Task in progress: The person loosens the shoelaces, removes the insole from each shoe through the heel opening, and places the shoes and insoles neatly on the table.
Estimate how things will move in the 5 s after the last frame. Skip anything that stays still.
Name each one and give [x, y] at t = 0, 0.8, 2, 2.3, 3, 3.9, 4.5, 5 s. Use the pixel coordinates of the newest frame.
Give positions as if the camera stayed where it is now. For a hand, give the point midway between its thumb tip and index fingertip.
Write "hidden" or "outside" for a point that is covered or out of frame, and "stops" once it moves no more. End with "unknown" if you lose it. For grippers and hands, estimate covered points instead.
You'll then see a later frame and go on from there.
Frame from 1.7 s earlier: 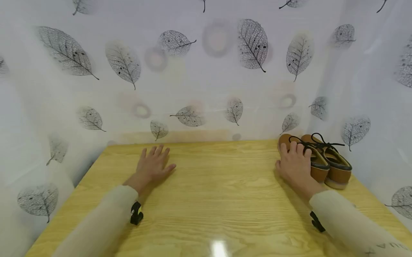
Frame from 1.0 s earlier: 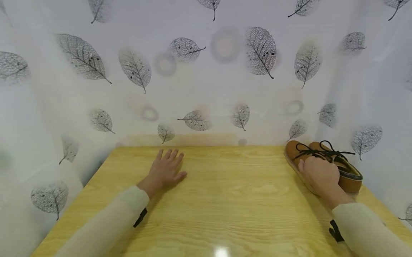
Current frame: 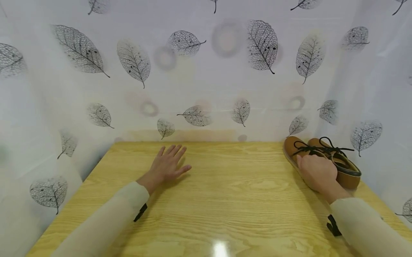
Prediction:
brown leather shoe: [308, 161] [305, 160] [287, 161] [277, 160] [263, 162] [255, 162] [253, 163] [243, 164]
black shoelace: [308, 148] [304, 149] [287, 149] [278, 149] [264, 150] [256, 151] [254, 152] [244, 154]
left hand: [187, 157] [200, 160] unknown
right hand: [303, 166] [300, 165] [286, 168] [277, 169] [263, 170] [256, 171] [253, 171] [243, 173]

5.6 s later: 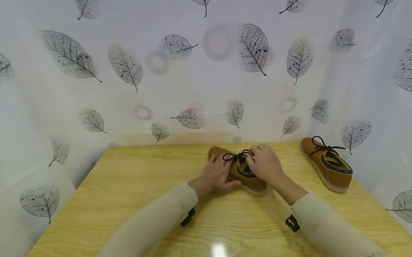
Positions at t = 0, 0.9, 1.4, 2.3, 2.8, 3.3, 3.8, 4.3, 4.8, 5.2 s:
brown leather shoe: [241, 170] [235, 174] [230, 176] [221, 176] [219, 177] [220, 177] [220, 177] [217, 179] stops
black shoelace: [238, 156] [231, 158] [227, 160] [220, 160] [219, 161] [220, 160] [218, 160] stops
left hand: [238, 169] [232, 163] [229, 163] [222, 167] [220, 165] [212, 164] [210, 169] [209, 169] [205, 170] [202, 169]
right hand: [250, 160] [241, 169] [236, 177] [225, 173] [223, 172] [225, 170] [219, 166] [216, 170] [222, 173] [228, 173]

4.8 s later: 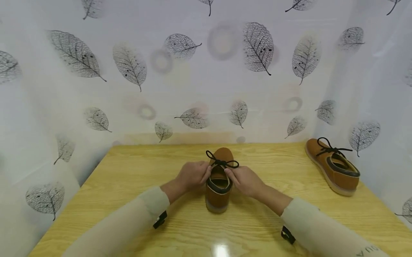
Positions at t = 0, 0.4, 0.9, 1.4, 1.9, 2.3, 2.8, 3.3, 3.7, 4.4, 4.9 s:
left hand: [207, 170] [204, 169] [203, 174] [203, 177] [203, 184] [202, 186] [203, 178] [213, 165] [211, 168] [209, 169] [207, 170]
right hand: [225, 174] [232, 174] [235, 176] [238, 181] [237, 189] [238, 193] [236, 181] [230, 172] [232, 171] [234, 174] [235, 175]

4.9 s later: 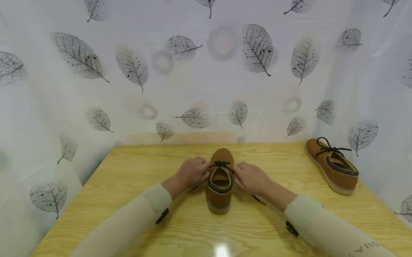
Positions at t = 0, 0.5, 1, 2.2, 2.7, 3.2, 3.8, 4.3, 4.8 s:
left hand: [208, 169] [202, 172] [201, 174] [196, 179] [196, 181] [194, 182] [181, 184] [176, 182] [166, 181]
right hand: [235, 175] [237, 176] [240, 178] [243, 183] [246, 185] [249, 186] [263, 190] [271, 187] [274, 187]

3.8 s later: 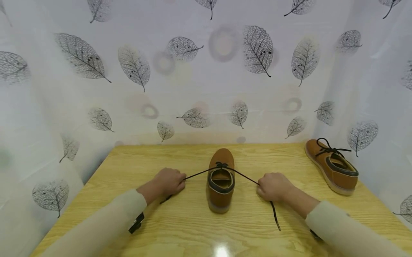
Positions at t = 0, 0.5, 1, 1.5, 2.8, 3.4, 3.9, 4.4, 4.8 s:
left hand: [182, 183] [177, 182] [167, 181] [166, 178] [174, 172] [183, 171] [186, 171] [193, 171] [200, 171]
right hand: [263, 189] [271, 187] [274, 187] [274, 184] [256, 179] [254, 180] [251, 182] [245, 182] [238, 179]

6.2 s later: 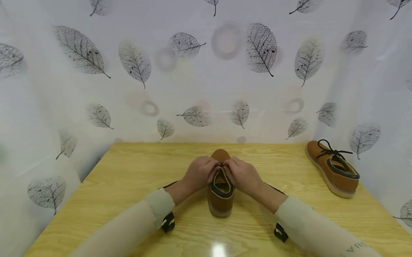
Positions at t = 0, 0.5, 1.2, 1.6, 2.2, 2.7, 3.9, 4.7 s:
left hand: [220, 167] [218, 165] [213, 169] [212, 168] [213, 168] [212, 168] [203, 170] [202, 172]
right hand: [224, 167] [227, 168] [229, 170] [229, 168] [230, 169] [232, 169] stops

